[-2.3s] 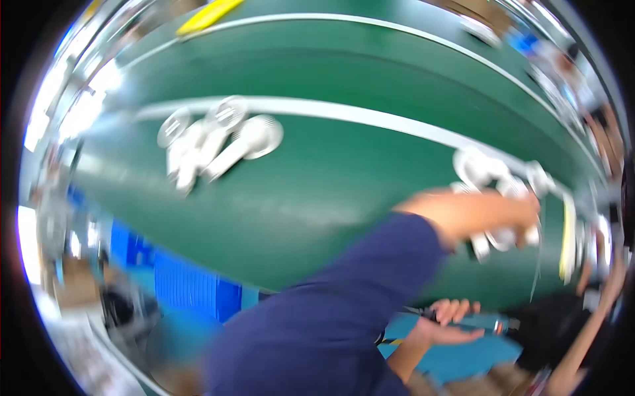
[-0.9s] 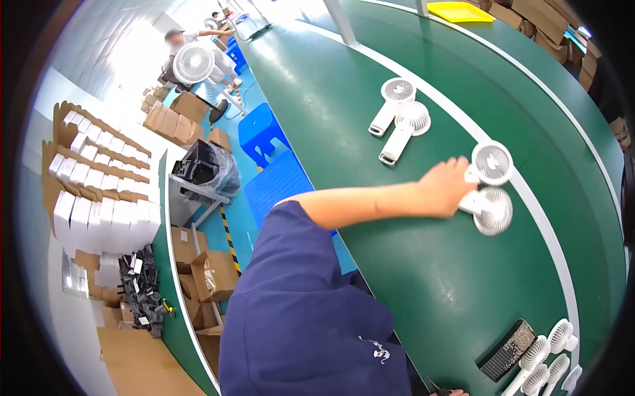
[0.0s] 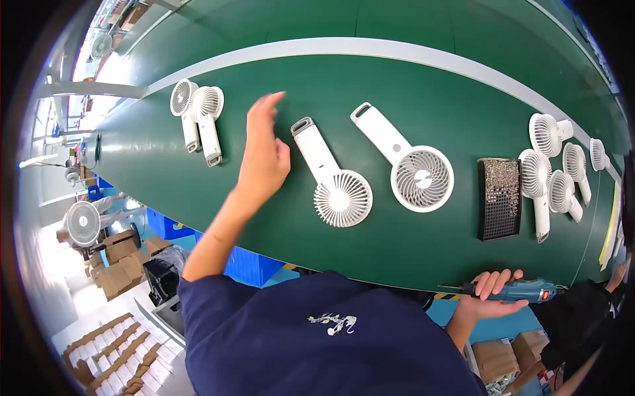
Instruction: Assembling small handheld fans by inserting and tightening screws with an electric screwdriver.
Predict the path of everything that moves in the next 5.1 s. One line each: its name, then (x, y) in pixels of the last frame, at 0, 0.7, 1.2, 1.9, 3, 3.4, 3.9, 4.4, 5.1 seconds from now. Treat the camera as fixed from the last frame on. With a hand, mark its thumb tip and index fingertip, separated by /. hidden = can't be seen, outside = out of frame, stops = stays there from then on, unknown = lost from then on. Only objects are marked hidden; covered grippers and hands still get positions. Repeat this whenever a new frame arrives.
teal electric screwdriver: (516, 291) (515, 287) (546, 310) (572, 257) (573, 256) (570, 237) (566, 223) (565, 215) (567, 220)
white handheld fan: (330, 178) (330, 178) (350, 179) (420, 216) stops
white handheld fan: (406, 158) (379, 167) (405, 203) (460, 227) (460, 227) (460, 227) (452, 225) stops
left hand: (288, 142)/(292, 106) (363, 161)/(386, 153) (405, 226)/(413, 179) (459, 214)/(483, 194) (466, 220)/(470, 211) (468, 212)/(472, 202) (454, 198)/(463, 181) (457, 202)/(464, 182) (459, 204)/(470, 187)
right hand: (528, 299)/(519, 269) (528, 294)/(517, 269) (546, 337)/(557, 283) (578, 309)/(584, 222) (590, 306)/(594, 227) (592, 280)/(588, 211) (555, 293)/(543, 166) (557, 283)/(535, 158) (559, 294)/(542, 164)

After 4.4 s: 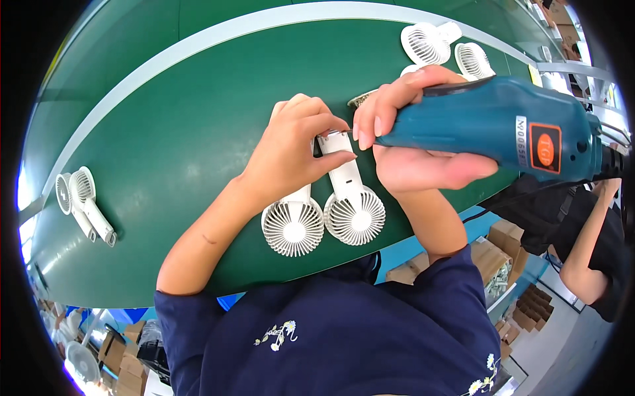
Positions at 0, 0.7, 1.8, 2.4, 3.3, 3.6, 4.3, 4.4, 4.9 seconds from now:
teal electric screwdriver: (481, 125) (487, 130) (498, 161) (512, 184) (482, 143) (472, 129) (479, 146) (517, 174) (497, 151)
left hand: (344, 157)/(342, 133) (348, 158)/(352, 136) (345, 157)/(348, 135) (364, 175)/(360, 167) (342, 160)/(339, 137) (343, 161)/(335, 137) (345, 157)/(336, 137) (344, 158)/(341, 130) (343, 156)/(347, 121)
right hand: (505, 205)/(409, 72) (513, 218)/(421, 75) (527, 214)/(490, 116) (558, 236)/(532, 137) (514, 220)/(429, 81) (512, 214)/(407, 77) (509, 225)/(430, 82) (540, 235)/(518, 101) (518, 206)/(475, 104)

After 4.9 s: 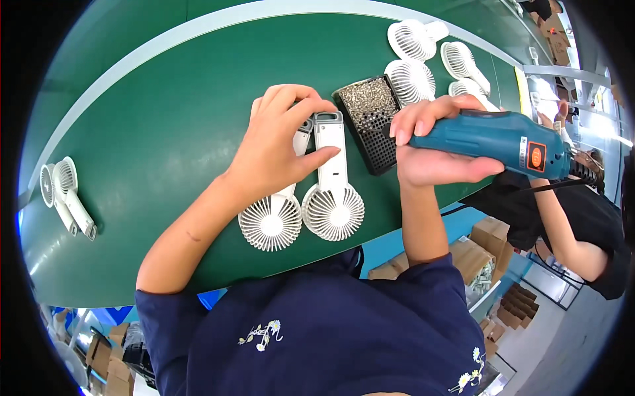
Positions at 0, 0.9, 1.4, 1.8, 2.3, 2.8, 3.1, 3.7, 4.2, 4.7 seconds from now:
teal electric screwdriver: (481, 140) (494, 169) (482, 165) (460, 129) (453, 124) (452, 122) (452, 131) (488, 135) (508, 162) (504, 165)
left hand: (326, 148)/(332, 112) (339, 165)/(338, 157) (324, 163)/(320, 156) (318, 150)/(315, 137) (317, 150)/(313, 137) (318, 149)/(314, 137) (318, 149)/(315, 137) (317, 150)/(314, 140) (328, 150)/(327, 136) (328, 155)/(328, 137)
right hand: (504, 194)/(460, 95) (536, 223)/(496, 111) (529, 235)/(480, 107) (505, 216)/(426, 74) (493, 204)/(392, 70) (495, 200)/(395, 61) (483, 208)/(386, 74) (518, 184)/(475, 87) (536, 213)/(508, 103) (539, 221)/(518, 109)

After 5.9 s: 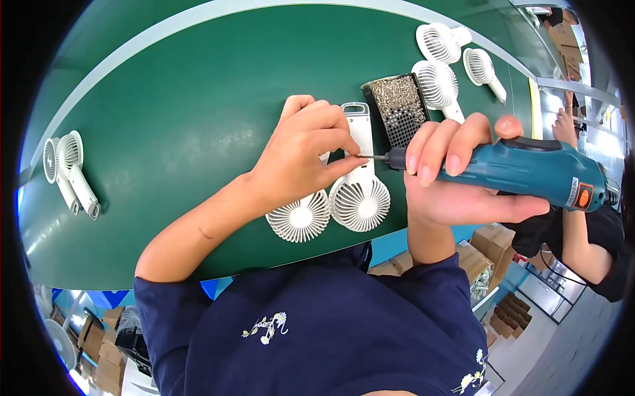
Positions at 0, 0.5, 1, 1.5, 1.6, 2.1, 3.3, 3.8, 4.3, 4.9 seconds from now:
teal electric screwdriver: (506, 169) (512, 160) (474, 101) (452, 84) (474, 106) (537, 182) (510, 205) (480, 148) (488, 159) (499, 178)
white handheld fan: (303, 200) (303, 200) (307, 179) (305, 177) (305, 177) (290, 180) (485, 57) stops
white handheld fan: (360, 176) (360, 176) (360, 176) (360, 176) (360, 176) (365, 168) (490, 100) stops
white handheld fan: (58, 176) (58, 176) (58, 176) (58, 176) (58, 176) (58, 176) (58, 176) (51, 181) (59, 149) (76, 148)
white handheld fan: (75, 170) (75, 170) (75, 170) (75, 170) (75, 170) (75, 170) (75, 170) (72, 160) (94, 107) (142, 150)
left hand: (357, 163)/(348, 155) (350, 157)/(345, 147) (334, 135)/(320, 119) (336, 134)/(318, 118) (337, 133)/(323, 109) (373, 161)/(330, 136) (448, 52)/(452, 30) (95, 142)/(73, 163) (111, 111)/(93, 123) (164, 177)/(129, 161)
right hand: (546, 222)/(516, 115) (544, 223)/(504, 104) (516, 186)/(417, 42) (482, 176)/(344, 44) (504, 197)/(401, 44) (551, 233)/(558, 163) (531, 243)/(539, 190) (530, 180)/(503, 105) (517, 152)/(486, 97) (538, 215)/(507, 134)

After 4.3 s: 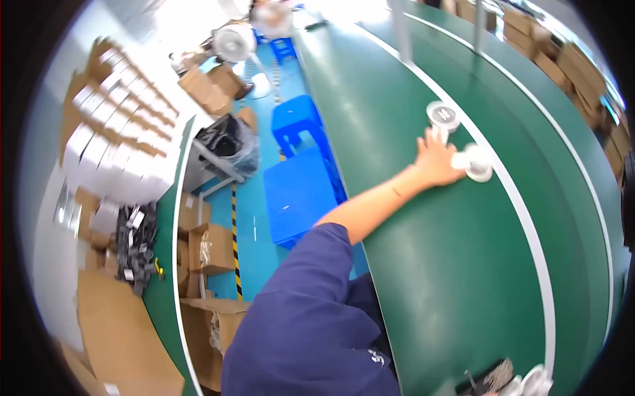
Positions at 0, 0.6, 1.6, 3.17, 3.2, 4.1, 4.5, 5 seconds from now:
white handheld fan: (440, 127) (467, 174) (490, 275) (496, 294) stops
white handheld fan: (467, 161) (463, 233) (496, 327) (496, 327) (496, 327) (498, 325) (500, 325) (503, 324)
left hand: (462, 176)/(450, 154) (439, 244)/(449, 215) (455, 283)/(472, 269) (452, 357)/(460, 360) (454, 357)/(462, 359) (454, 354)/(463, 355) (456, 357)/(465, 355) (462, 354)/(468, 353)

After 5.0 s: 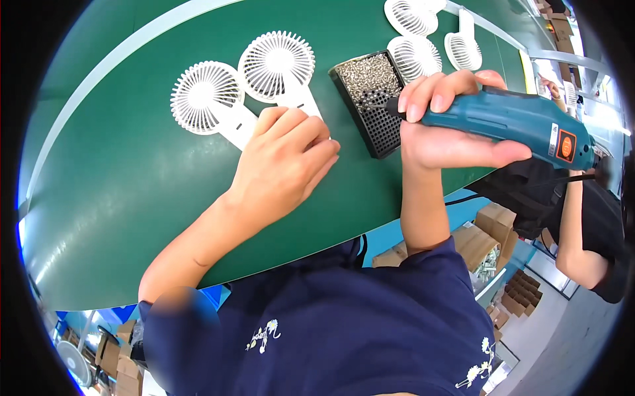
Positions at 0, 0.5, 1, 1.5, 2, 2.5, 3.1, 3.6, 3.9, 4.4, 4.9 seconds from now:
teal electric screwdriver: (496, 120) (520, 159) (514, 143) (508, 144) (491, 163) (449, 209) (433, 219) (527, 176) (504, 118) (496, 110) (526, 175)
white handheld fan: (229, 116) (229, 116) (229, 116) (229, 116) (229, 116) (229, 116) (229, 116) (229, 116) (225, 121) (238, 127) (238, 135)
white handheld fan: (294, 92) (312, 81) (312, 81) (312, 81) (313, 84) (293, 90) (293, 90) (291, 89) (295, 91) (296, 90) (289, 93)
left hand: (327, 158)/(326, 153) (347, 147)/(349, 128) (353, 147)/(356, 139) (353, 149)/(350, 144) (340, 155)/(339, 148) (320, 163)/(313, 153) (316, 160)/(314, 146) (323, 163)/(329, 135) (298, 172)/(308, 109) (314, 175)/(322, 115) (340, 165)/(345, 136)
right hand: (525, 178)/(487, 68) (564, 218)/(549, 116) (558, 196)/(527, 95) (555, 196)/(523, 93) (525, 222)/(469, 123) (478, 274)/(427, 166) (456, 288)/(390, 174) (550, 241)/(550, 127) (532, 171)/(489, 69) (524, 161)/(475, 62) (560, 234)/(559, 123)

